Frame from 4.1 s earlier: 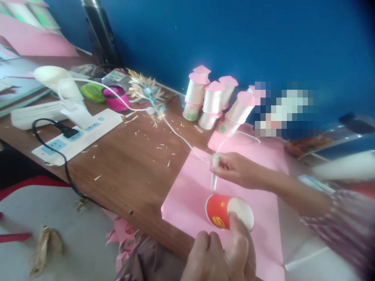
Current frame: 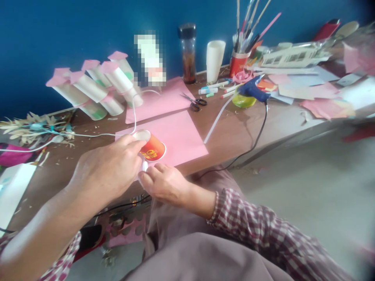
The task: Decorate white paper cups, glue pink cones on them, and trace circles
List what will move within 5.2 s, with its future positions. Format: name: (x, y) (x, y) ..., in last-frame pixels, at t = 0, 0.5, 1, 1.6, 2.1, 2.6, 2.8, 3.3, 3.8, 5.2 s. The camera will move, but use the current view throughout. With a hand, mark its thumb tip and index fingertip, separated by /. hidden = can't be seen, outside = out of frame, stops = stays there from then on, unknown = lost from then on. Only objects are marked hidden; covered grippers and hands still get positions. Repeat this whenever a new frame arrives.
red paper cup: (151, 147) (150, 146) (150, 146) (150, 146) (122, 128) (177, 132) (178, 129) (175, 129) (179, 124) (171, 130)
white marker with green end: (144, 168) (148, 167) (167, 169) (194, 141) (204, 144) (214, 130) (213, 130) (193, 111) (193, 105) (185, 115)
left hand: (135, 154)/(140, 152) (135, 154)/(145, 142) (132, 154)/(147, 140) (143, 151)/(143, 147) (105, 133)/(106, 127) (167, 138)/(175, 134) (172, 138)/(175, 127) (166, 145)/(170, 136) (175, 165)/(177, 161) (165, 141)/(160, 130)
right hand: (146, 175)/(147, 178) (152, 176)/(152, 178) (167, 171)/(165, 169) (197, 151)/(188, 145) (206, 156)/(197, 148) (215, 145)/(207, 134) (215, 145)/(206, 134) (186, 139)/(188, 115) (184, 129)/(188, 110) (176, 136)/(178, 119)

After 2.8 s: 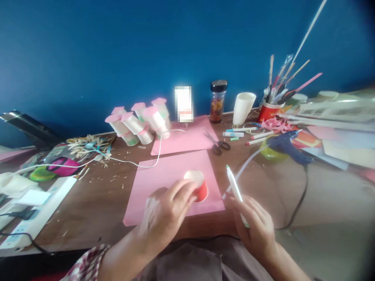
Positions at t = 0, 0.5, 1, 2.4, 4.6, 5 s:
red paper cup: (197, 186) (194, 187) (199, 177) (191, 183) (191, 184) (185, 190)
white marker with green end: (237, 194) (217, 171) (217, 162) (207, 169) (185, 135) (157, 180)
left hand: (190, 195)/(195, 184) (183, 203)/(189, 195) (187, 227)/(191, 222) (182, 194)/(179, 181) (199, 198)/(198, 186) (195, 199)/(197, 187)
right hand: (237, 212)/(228, 200) (205, 200)/(211, 176) (204, 184)/(211, 165) (194, 189)/(199, 171) (182, 135)/(184, 137) (153, 181)/(162, 182)

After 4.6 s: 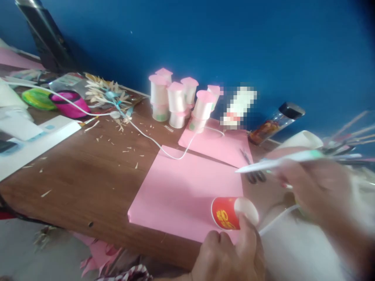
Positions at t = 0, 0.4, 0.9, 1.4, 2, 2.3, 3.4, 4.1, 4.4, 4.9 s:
red paper cup: (233, 213) (225, 218) (226, 222) (226, 223) (227, 216) (233, 213) (245, 213) (253, 224) (255, 229) (262, 240)
white marker with green end: (280, 162) (200, 191) (199, 194) (196, 194) (200, 186) (210, 179) (258, 192) (278, 243) (270, 271) outside
left hand: (244, 239)/(248, 223) (245, 242)/(249, 226) (248, 248)/(250, 229) (252, 245)/(247, 230) (247, 242)/(248, 225) (247, 241)/(250, 225) (228, 234)/(247, 219) (242, 238)/(250, 221) (245, 240)/(252, 219) (255, 248)/(260, 223)
right hand: (280, 160)/(267, 159) (196, 190)/(206, 197) (197, 198)/(210, 201) (197, 200)/(210, 202) (196, 189)/(210, 189) (204, 175)/(215, 179) (255, 193)/(249, 194) (280, 246)/(272, 235) (271, 279)/(263, 264) outside

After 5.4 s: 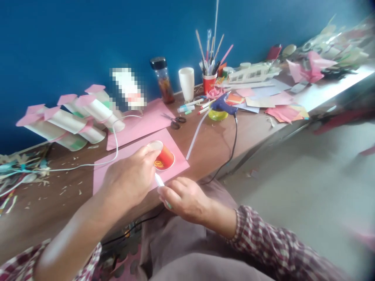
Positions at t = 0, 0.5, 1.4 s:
white marker with green end: (162, 189) (161, 182) (171, 182)
right hand: (163, 196)/(162, 192) (162, 188)/(162, 187) (169, 184)/(170, 183)

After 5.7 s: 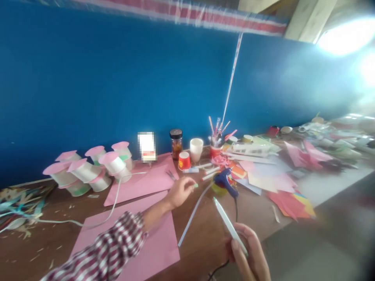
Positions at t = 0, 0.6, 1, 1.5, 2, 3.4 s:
white marker with green end: (230, 226) (195, 228) (191, 229) (195, 234) (196, 199) hidden
small green marker cap: (196, 185) (161, 224) (165, 225) (169, 232) (184, 197) hidden
black-handled scissors: (171, 176) (171, 176) (171, 176) (171, 176) (171, 176) (170, 188)
left hand: (194, 186)/(196, 186) (157, 220)/(156, 222) (161, 222)/(161, 223) (167, 233)/(164, 234) (156, 233)/(157, 219) outside/(66, 277)
right hand: (234, 237)/(232, 228) (201, 231)/(201, 226) (195, 231)/(197, 228) (199, 234)/(197, 234) (194, 203)/(193, 201) (171, 188)/(173, 189)

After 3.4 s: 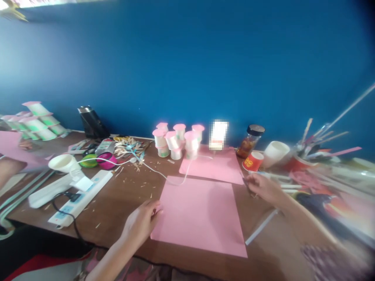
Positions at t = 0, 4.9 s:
black-handled scissors: (248, 183) outside
left hand: (160, 210)/(161, 208) (170, 256)/(171, 237)
right hand: (246, 183)/(244, 184) outside

